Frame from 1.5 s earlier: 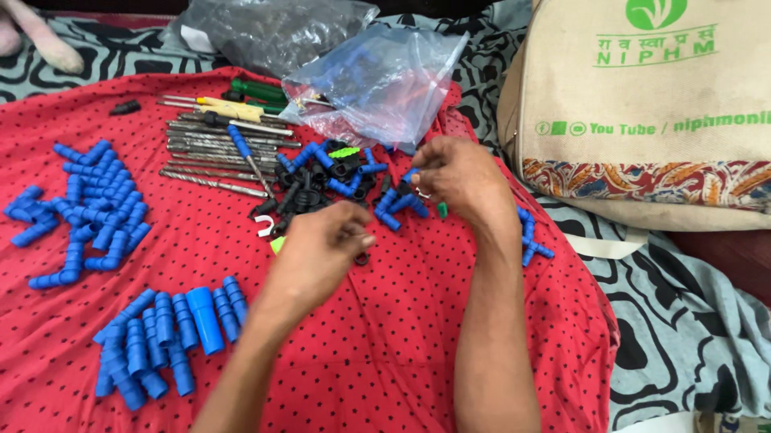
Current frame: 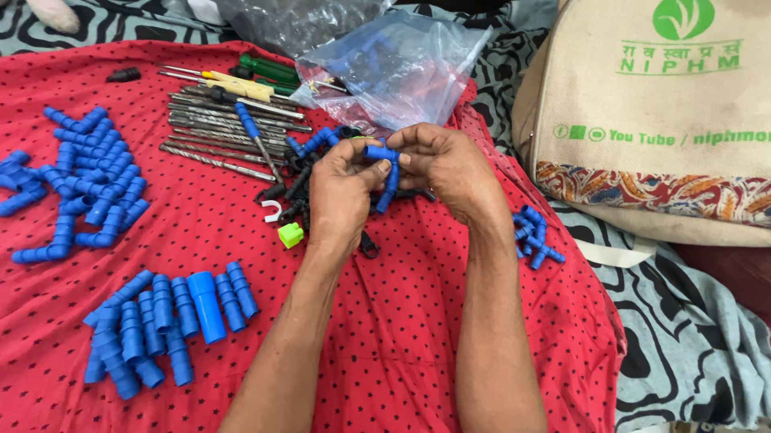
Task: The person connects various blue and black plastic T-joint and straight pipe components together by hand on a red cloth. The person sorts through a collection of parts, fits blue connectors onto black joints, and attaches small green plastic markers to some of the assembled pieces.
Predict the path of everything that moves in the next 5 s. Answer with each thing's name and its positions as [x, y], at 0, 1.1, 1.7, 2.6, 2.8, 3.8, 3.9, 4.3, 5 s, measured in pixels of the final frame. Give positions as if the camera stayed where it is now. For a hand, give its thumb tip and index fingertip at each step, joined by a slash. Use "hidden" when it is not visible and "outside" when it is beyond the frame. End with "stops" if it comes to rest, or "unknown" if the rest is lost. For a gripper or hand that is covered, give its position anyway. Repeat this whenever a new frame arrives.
blue elbow connector: [388, 168] [206, 124] [142, 154] [48, 198] stops
blue elbow connector: hidden [383, 193] [383, 193] [383, 193] [383, 193] [327, 140] [306, 138] [218, 134] [78, 210]
left hand: [389, 163]/[385, 145] [227, 122]/[186, 99] [88, 124]/outside [356, 148]/[350, 122] [391, 166]/[376, 141] [341, 149]/[346, 124] [329, 140]/[326, 115] [265, 129]/[211, 131] [203, 122]/[107, 136]
right hand: [399, 155]/[389, 147] [223, 124]/[225, 113] [109, 183]/[95, 183] [397, 145]/[394, 139] [387, 167]/[382, 163] [344, 146]/[340, 138] [324, 144]/[318, 136] [258, 145]/[243, 144] [201, 169]/[172, 175]

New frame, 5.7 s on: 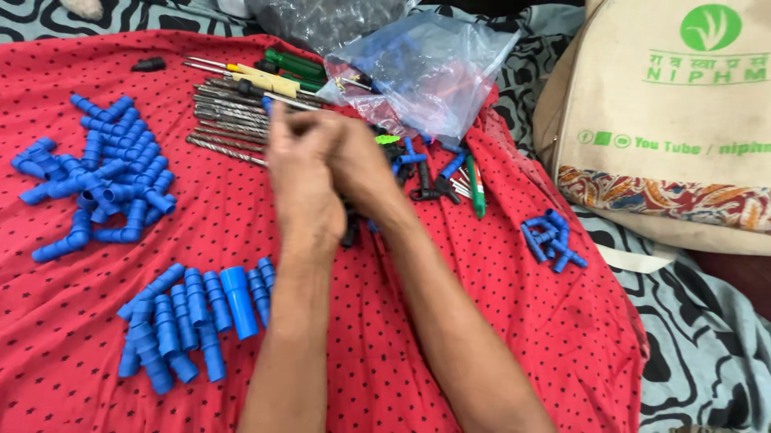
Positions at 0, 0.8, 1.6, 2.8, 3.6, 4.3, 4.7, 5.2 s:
blue elbow connector: [380, 165] [373, 159] [352, 115] [154, 197] stops
blue elbow connector: [351, 130] [351, 130] [351, 130] [351, 130] [347, 138] [333, 137] [278, 118] [103, 170]
left hand: [323, 127]/[278, 105] [364, 131]/[337, 114] [354, 129]/[351, 104] [262, 103]/[165, 101] [302, 120]/[285, 98] [319, 122]/[314, 101] [298, 111]/[271, 94] [221, 105]/[127, 99]
right hand: [300, 143]/[292, 126] [376, 172]/[378, 153] [362, 128]/[358, 101] [188, 145]/[164, 138] [351, 141]/[352, 120] [337, 126]/[326, 116] [286, 133]/[279, 113] [173, 130]/[143, 125]

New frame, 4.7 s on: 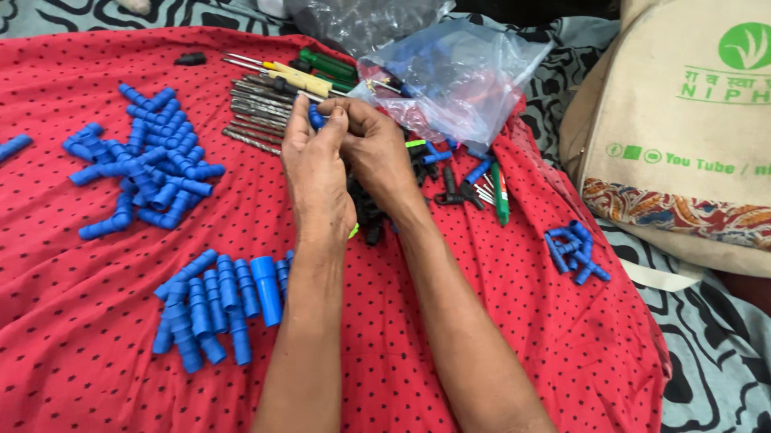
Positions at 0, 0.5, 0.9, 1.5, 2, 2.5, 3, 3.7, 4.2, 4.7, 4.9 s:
blue elbow connector: [317, 117] [150, 158] [150, 158] hidden hidden hidden hidden hidden hidden hidden hidden
blue elbow connector: hidden [386, 137] [386, 137] [386, 137] [381, 136] [394, 132] [416, 115] [406, 126] [321, 102] [156, 96] [159, 134]
left hand: [338, 111]/[311, 93] [265, 101]/[179, 91] [297, 111]/[244, 92] [395, 197]/[390, 153] [351, 144]/[345, 128] [350, 147]/[343, 132] [373, 145]/[372, 128] [388, 144]/[385, 121] [331, 106]/[322, 93] [230, 97]/[159, 92] [281, 104]/[224, 83]
right hand: [323, 132]/[318, 112] [217, 123]/[189, 117] [278, 137]/[262, 128] [442, 154]/[414, 142] [379, 152]/[381, 127] [389, 144]/[385, 123] [431, 126]/[420, 98] [416, 124]/[415, 96] [341, 121]/[338, 116] [198, 121]/[176, 116] [262, 117]/[242, 110]

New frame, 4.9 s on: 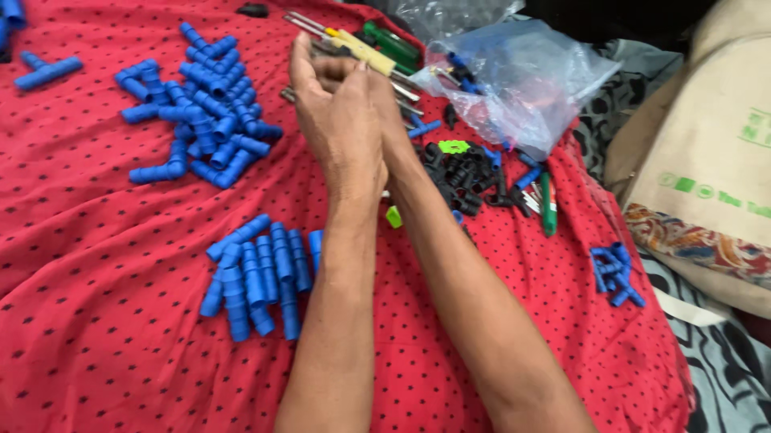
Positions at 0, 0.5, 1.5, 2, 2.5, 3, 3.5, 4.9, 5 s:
small blue T-connector: [422, 127] [422, 127] [486, 122] [621, 212] [625, 221] [628, 231] stops
small blue T-connector: [492, 156] [492, 156] [492, 156] [492, 156] [492, 156] [492, 156] [485, 153] [613, 236] [623, 243]
left hand: [354, 70]/[297, 39] [428, 103]/[423, 86] [473, 112]/[475, 105] [575, 224]/[594, 207] [532, 211]/[538, 196] [483, 152]/[491, 126] [486, 157]/[501, 126] [524, 207]/[523, 171] [512, 194]/[522, 160]
right hand: [330, 81]/[309, 71] [503, 114]/[501, 101] [487, 123]/[473, 112] [625, 227]/[618, 210] [598, 198]/[591, 190] [523, 158]/[521, 130] [508, 160]/[499, 140] [596, 178]/[585, 164] [550, 174]/[539, 152]

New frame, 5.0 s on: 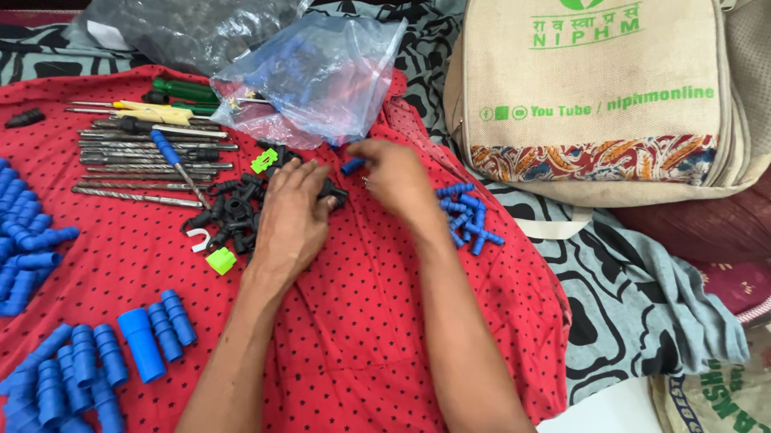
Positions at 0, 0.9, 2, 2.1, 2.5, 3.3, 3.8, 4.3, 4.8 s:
blue straight connector: [353, 165] [291, 166] [97, 285] [83, 300] stops
translucent bluish plastic bag: [313, 81] [313, 81] [313, 81] [313, 81] [313, 81] [339, 80] [297, 101] [286, 112] [293, 87]
left hand: [332, 203]/[328, 168] [290, 181]/[285, 145] [108, 232]/[87, 208] [115, 231]/[94, 207] [196, 224]/[182, 215] [294, 213]/[286, 186] [212, 161]/[178, 130] [257, 163]/[239, 124] [224, 140]/[218, 122]
right hand: [367, 169]/[350, 151] [308, 164]/[288, 147] [170, 276]/[165, 266] [163, 292]/[162, 277] [167, 303]/[155, 279] [379, 61]/[388, 69] [329, 89]/[315, 54] [301, 133]/[296, 112] [336, 86]/[335, 36]

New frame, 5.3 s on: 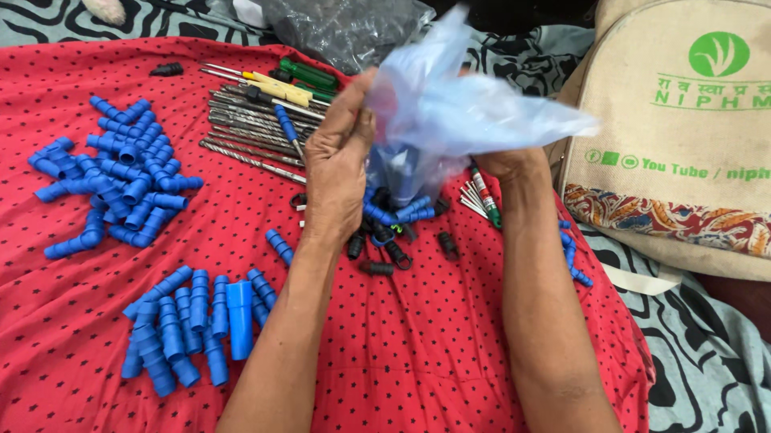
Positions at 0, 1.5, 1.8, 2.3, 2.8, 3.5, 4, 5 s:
translucent bluish plastic bag: [446, 114] [507, 39] [481, 105] stops
blue elbow connector: hidden [318, 222] [324, 232] [328, 180] [255, 130] [136, 170] [47, 148] hidden
left hand: [373, 118]/[372, 83] [315, 182]/[297, 174] [335, 219]/[322, 200] [335, 194]/[328, 173] [260, 141]/[251, 123] [140, 179]/[129, 160] [65, 143]/[29, 117] [377, 167]/[372, 142]
right hand: [455, 97]/[455, 61] [489, 88]/[479, 97] [394, 163]/[396, 157] [390, 192]/[389, 168] [297, 196]/[296, 165] [205, 205]/[190, 161] [100, 159]/[86, 138] [405, 169]/[397, 140]

